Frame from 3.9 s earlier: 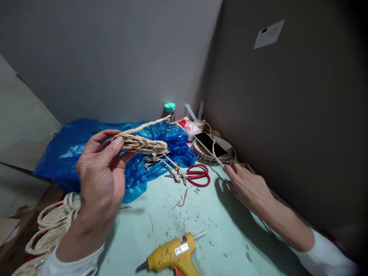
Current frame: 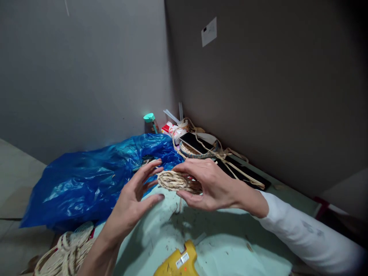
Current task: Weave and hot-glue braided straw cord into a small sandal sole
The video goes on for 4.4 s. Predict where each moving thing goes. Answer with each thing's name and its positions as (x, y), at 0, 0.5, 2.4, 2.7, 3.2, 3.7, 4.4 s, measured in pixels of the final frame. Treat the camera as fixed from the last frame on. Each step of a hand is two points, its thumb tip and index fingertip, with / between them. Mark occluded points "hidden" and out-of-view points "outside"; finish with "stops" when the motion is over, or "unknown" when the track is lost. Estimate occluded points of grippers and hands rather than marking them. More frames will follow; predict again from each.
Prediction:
woven straw sandal sole: (178, 182) (177, 190) (121, 162) (121, 163) (130, 164) (132, 166) (158, 180)
braided straw cord: (178, 150) (178, 150) (164, 141) (160, 142) (157, 146) (155, 148) (177, 153)
red-handled scissors: (185, 175) (185, 175) (185, 175) (185, 181) (193, 173) (214, 164) (184, 177)
left hand: (166, 190)/(160, 164) (173, 196)/(169, 180) (118, 166)/(106, 156) (116, 166)/(104, 156) (121, 170)/(115, 160) (125, 172)/(117, 161) (156, 188)/(147, 169)
right hand: (179, 192)/(174, 175) (179, 203)/(172, 183) (236, 178)/(221, 178) (188, 182)/(184, 174) (199, 176)/(199, 173) (208, 163)/(202, 159) (193, 179)/(179, 164)

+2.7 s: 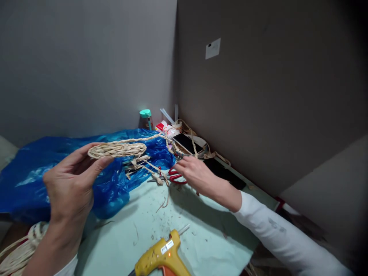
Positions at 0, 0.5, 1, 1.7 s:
woven straw sandal sole: (117, 150) (126, 152) (129, 154) (154, 170)
braided straw cord: (158, 136) (155, 138) (155, 140) (174, 146)
red-handled scissors: (174, 176) (182, 170) (203, 162) (178, 169)
left hand: (113, 152)/(100, 142) (117, 156)/(111, 147) (122, 158)/(114, 147) (150, 177)/(145, 157)
right hand: (177, 178)/(174, 170) (187, 173)/(187, 171) (197, 161)/(193, 157) (185, 172)/(174, 158)

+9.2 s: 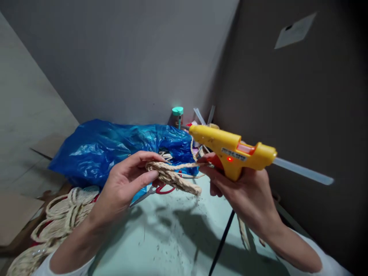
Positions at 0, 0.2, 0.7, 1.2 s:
woven straw sandal sole: (174, 179) (177, 178) (188, 199) (200, 215)
braided straw cord: (187, 166) (188, 164) (196, 170) (195, 177)
yellow hot glue gun: (245, 156) (232, 149) (241, 146) (219, 145)
left hand: (160, 168)/(163, 160) (161, 170)/(166, 164) (171, 185)/(180, 185) (176, 201)/(199, 190)

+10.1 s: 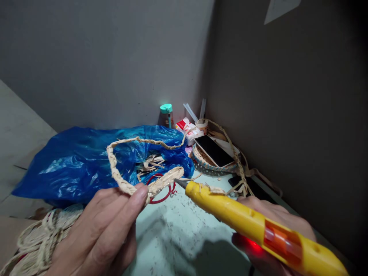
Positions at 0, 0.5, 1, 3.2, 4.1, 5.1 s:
woven straw sandal sole: (161, 184) (159, 182) (154, 189) (155, 222) (151, 220) (144, 200)
braided straw cord: (135, 140) (135, 139) (147, 140) (159, 147) (157, 147) (150, 143)
yellow hot glue gun: hidden (263, 219) (255, 180) (250, 208) (258, 212) hidden
left hand: (137, 217)/(142, 192) (124, 207)/(126, 186) (125, 181)/(132, 164) (138, 198)/(139, 182) (139, 195)/(136, 178) (131, 185)/(129, 167)

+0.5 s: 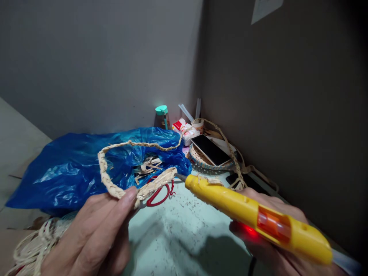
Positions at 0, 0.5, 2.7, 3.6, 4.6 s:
woven straw sandal sole: (155, 185) (150, 193) (152, 226) (148, 223) (140, 204)
braided straw cord: (129, 143) (141, 144) (153, 150) (151, 151) (144, 146)
yellow hot glue gun: (256, 216) (248, 178) (244, 206) (251, 209) hidden
left hand: (121, 212)/(121, 191) (120, 186)/(126, 169) (134, 202)/(134, 186) (135, 200)/(130, 182) (127, 189)/(124, 172)
right hand: (231, 239)/(239, 238) (248, 187)/(240, 210) (246, 236)/(253, 250) (253, 235)/(258, 250) unknown

